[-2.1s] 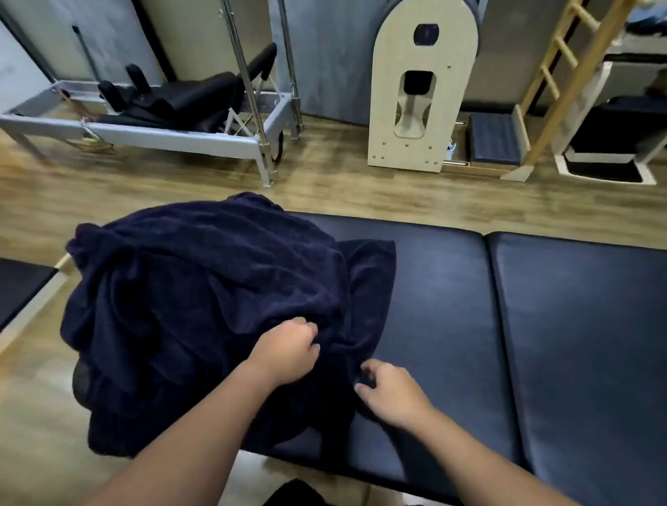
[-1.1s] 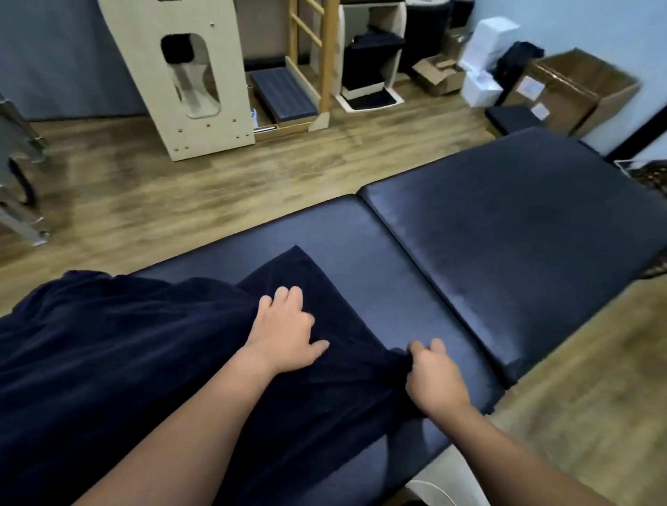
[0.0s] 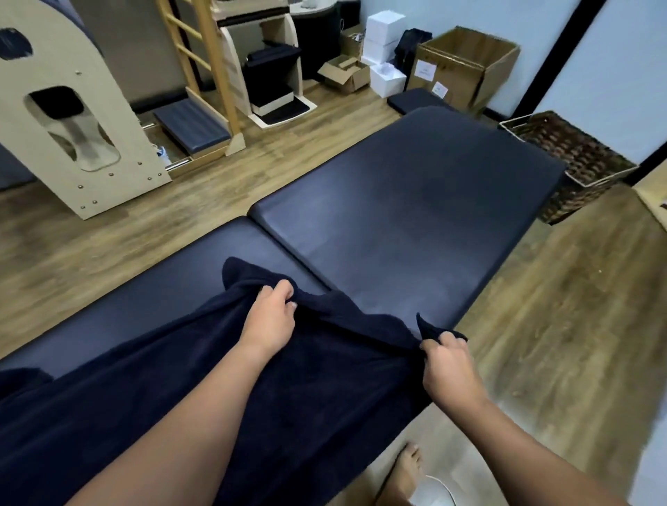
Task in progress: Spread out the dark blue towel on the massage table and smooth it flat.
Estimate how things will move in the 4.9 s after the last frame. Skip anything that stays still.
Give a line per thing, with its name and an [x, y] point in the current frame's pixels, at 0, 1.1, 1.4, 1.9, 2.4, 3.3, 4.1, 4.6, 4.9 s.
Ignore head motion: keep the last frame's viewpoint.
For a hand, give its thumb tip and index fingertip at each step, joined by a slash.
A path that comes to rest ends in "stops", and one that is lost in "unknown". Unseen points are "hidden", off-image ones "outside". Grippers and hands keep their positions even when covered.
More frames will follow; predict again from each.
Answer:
dark blue towel with white logo: [271, 402] [451, 224] [475, 199] [490, 166] [464, 167] [454, 193] [486, 200] [450, 198] [427, 206]
left hand: [291, 300]/[289, 303] [424, 156]/[426, 154] [443, 137]/[445, 135] [482, 126]/[472, 117] [466, 167]/[440, 150] [510, 252]/[505, 244] [524, 268]/[523, 274] [444, 230]/[440, 235] [382, 207]/[367, 203]
right hand: [439, 362]/[426, 350] [539, 203]/[533, 203] [549, 180]/[545, 178] [567, 165]/[562, 160] [533, 171]/[515, 163] [534, 214]/[534, 208] [558, 230]/[563, 227] [490, 206]/[474, 203] [444, 185]/[435, 187]

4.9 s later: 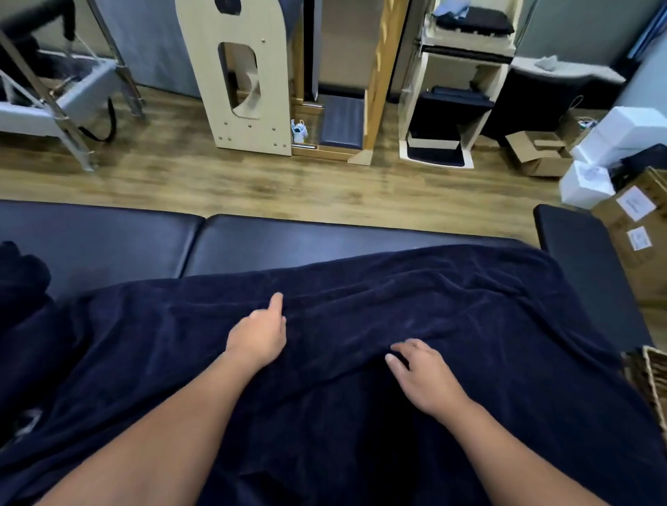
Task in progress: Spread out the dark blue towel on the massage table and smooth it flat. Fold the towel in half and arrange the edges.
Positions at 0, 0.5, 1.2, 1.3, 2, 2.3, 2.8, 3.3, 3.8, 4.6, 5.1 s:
dark blue towel with white logo: [344, 360] [336, 331] [378, 310] [393, 310] [423, 301] [428, 300] [434, 322] [419, 333] [370, 356] [316, 381] [247, 401]
left hand: [282, 315]/[279, 296] [273, 276]/[272, 277] [407, 293]/[394, 249] [415, 297]/[402, 248] [411, 300]/[401, 240] [413, 299]/[403, 239] [412, 296]/[402, 241] [469, 441]/[480, 389] [378, 430]/[376, 426] [143, 505]/[149, 476] [83, 478]/[69, 486]
right hand: [389, 356]/[393, 347] [403, 265]/[403, 244] [420, 249]/[415, 239] [450, 244]/[445, 238] [482, 241]/[484, 230] [504, 250]/[520, 241] [518, 348]/[546, 331] [591, 453]/[613, 438] [414, 455]/[421, 423] outside/[254, 493] [167, 505]/[189, 505]

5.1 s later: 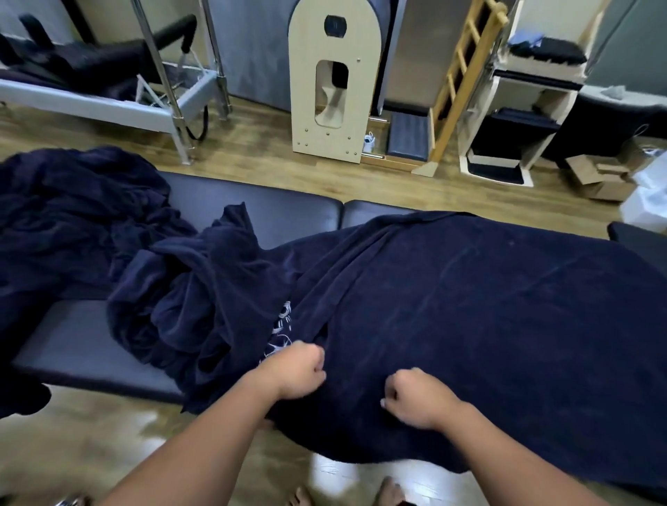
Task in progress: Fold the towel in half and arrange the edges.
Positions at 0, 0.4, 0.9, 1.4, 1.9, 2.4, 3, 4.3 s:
dark blue towel with white logo: [448, 329] [417, 297] [375, 254] [343, 252] [337, 246] [335, 255] [366, 262] [522, 337]
left hand: [323, 372]/[313, 376] [241, 303]/[243, 269] [236, 240]/[231, 238] [218, 211]/[221, 206] [221, 210]/[209, 210] [205, 183]/[212, 187] [263, 177]/[273, 158] [529, 232]/[535, 179]
right hand: [381, 402]/[394, 406] [321, 303]/[322, 302] [313, 242]/[305, 242] [299, 205]/[303, 197] [233, 244]/[239, 245] [228, 304]/[243, 281] [312, 362]/[315, 346] [641, 457]/[642, 403]

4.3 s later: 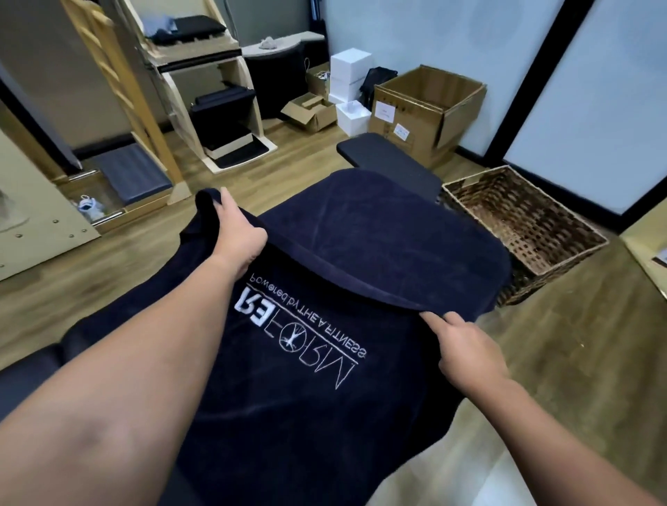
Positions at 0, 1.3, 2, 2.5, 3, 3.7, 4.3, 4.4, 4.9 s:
dark blue towel with white logo: [323, 339] [409, 228] [372, 251] [387, 269] [400, 269] [389, 290] [363, 276] [353, 271] [340, 258]
left hand: [255, 239]/[217, 188] [397, 144]/[364, 118] [383, 254]/[363, 236] [359, 358]/[325, 356] [364, 393]/[362, 409] [352, 435]/[321, 400] [356, 292]/[336, 270] [355, 270]/[333, 251] [346, 236]/[309, 215]
right hand: [448, 348]/[422, 307] [506, 228]/[487, 213] [431, 246]/[429, 215] [439, 292]/[413, 270] [484, 351]/[466, 334] [454, 336]/[441, 313] [403, 272]/[390, 247] [392, 255]/[381, 240] [357, 193]/[356, 188]

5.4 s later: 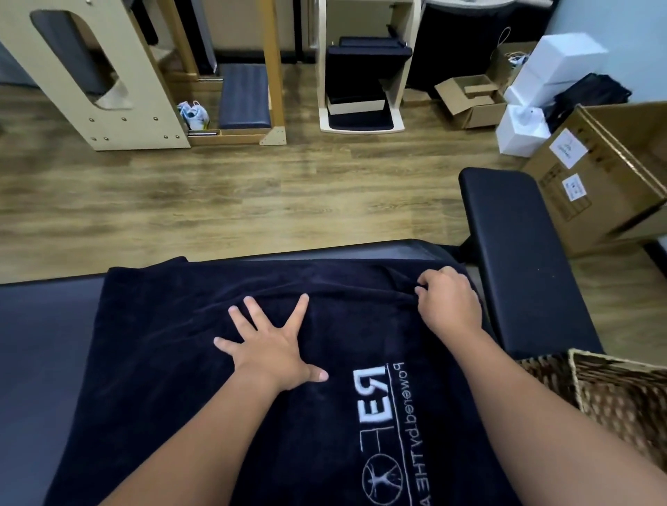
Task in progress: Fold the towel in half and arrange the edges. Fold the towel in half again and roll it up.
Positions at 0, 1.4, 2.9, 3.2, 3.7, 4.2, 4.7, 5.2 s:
dark blue towel with white logo: [292, 386] [256, 376] [270, 380] [286, 395] [293, 466] outside outside [303, 457]
left hand: [329, 373]/[300, 292] [131, 281]/[104, 286] [195, 369]/[189, 278] [219, 402]/[214, 357] outside/[231, 453] outside outside [103, 480]/[139, 443]
right hand: [423, 283]/[425, 282] [218, 351]/[213, 294] [321, 262]/[317, 251] [334, 340]/[342, 304] [327, 475]/[344, 408] outside outside [460, 444]/[434, 442]

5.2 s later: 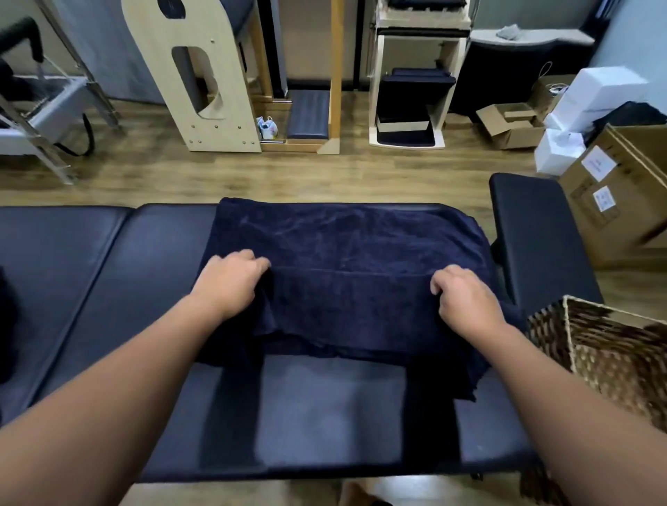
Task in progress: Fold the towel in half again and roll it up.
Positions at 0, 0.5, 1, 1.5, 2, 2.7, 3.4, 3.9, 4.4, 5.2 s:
dark blue towel with white logo: [354, 287] [354, 260] [345, 262] [345, 262] [347, 263] [349, 276] [351, 272] [342, 280] [344, 266] [282, 294]
left hand: [246, 276]/[262, 267] [293, 325]/[283, 303] [342, 315]/[344, 294] [332, 315]/[331, 304] [316, 312]/[327, 305] [305, 301]/[298, 296] [259, 220]/[251, 211] [251, 249]/[225, 235] [216, 294]/[195, 298] [181, 360]/[154, 364]
right hand: [455, 296]/[437, 294] [394, 311]/[400, 306] [454, 325]/[463, 312] [490, 319]/[499, 322] [527, 323]/[532, 327] [448, 305]/[467, 283] [478, 224]/[481, 215] [374, 239]/[378, 227] [285, 288]/[283, 260] [203, 255]/[212, 243]

